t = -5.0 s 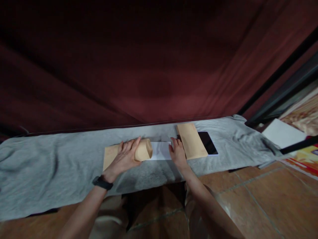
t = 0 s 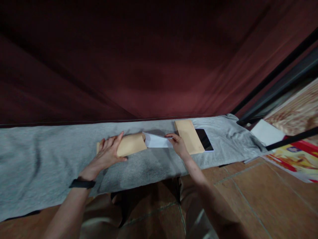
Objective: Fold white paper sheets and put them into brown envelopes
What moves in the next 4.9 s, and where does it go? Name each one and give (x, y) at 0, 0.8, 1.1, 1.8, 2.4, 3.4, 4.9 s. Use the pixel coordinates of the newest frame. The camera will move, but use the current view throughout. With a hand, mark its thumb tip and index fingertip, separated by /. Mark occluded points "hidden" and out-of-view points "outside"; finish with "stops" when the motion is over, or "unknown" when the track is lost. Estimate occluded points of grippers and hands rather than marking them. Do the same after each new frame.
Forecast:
brown envelope: (122, 145) (129, 146) (136, 147) (139, 146) (140, 146) (143, 138) (146, 149)
left hand: (126, 156)/(122, 133) (132, 157)/(130, 134) (137, 160)/(136, 135) (140, 158)/(137, 133) (141, 158)/(138, 134) (147, 151)/(144, 147) (148, 136)/(147, 129)
right hand: (169, 139)/(166, 138) (166, 139)/(167, 144) (159, 142)/(158, 146) unknown

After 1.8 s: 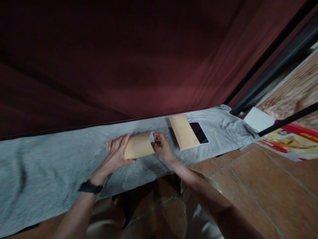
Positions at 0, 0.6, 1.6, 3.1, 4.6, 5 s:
brown envelope: (132, 147) (133, 147) (136, 138) (141, 150) stops
left hand: (135, 159)/(129, 134) (136, 159)/(130, 135) (141, 151)/(138, 147) (141, 136)/(140, 129) (152, 170)/(156, 159) (147, 167)/(153, 160)

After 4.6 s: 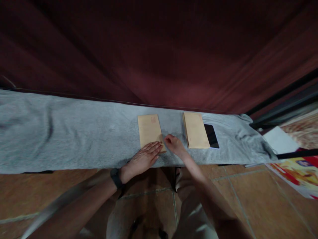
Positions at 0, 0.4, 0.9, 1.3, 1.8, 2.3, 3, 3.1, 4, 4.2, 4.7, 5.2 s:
brown envelope: (151, 133) (151, 133) (151, 132) (150, 134) (150, 134) (149, 133) (152, 123) (152, 126) (149, 134) stops
left hand: (158, 157)/(163, 148) (153, 153)/(161, 148) (148, 150)/(152, 141) (146, 150)/(143, 139) (144, 150)/(142, 138) unknown
right hand: (167, 141)/(164, 142) (168, 142)/(164, 143) (151, 164)/(151, 151) (159, 161)/(160, 147) (152, 159)/(159, 145) (152, 156)/(158, 141) (162, 137)/(153, 136) (164, 137)/(158, 134) (152, 150)/(153, 138) (151, 150)/(153, 138) (157, 148)/(159, 137) (163, 145)/(162, 136)

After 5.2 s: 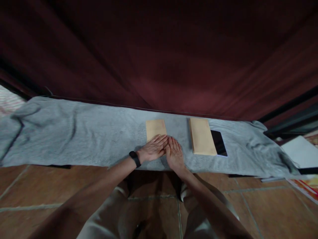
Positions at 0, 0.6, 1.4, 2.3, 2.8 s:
left hand: (165, 151)/(169, 142) (167, 161)/(171, 156) (158, 148)/(160, 139) (165, 143)/(167, 134) (164, 153)/(167, 147)
right hand: (169, 148)/(168, 139) (167, 145)/(167, 137) (161, 150)/(161, 139) (169, 145)/(167, 137) (171, 139)/(168, 135)

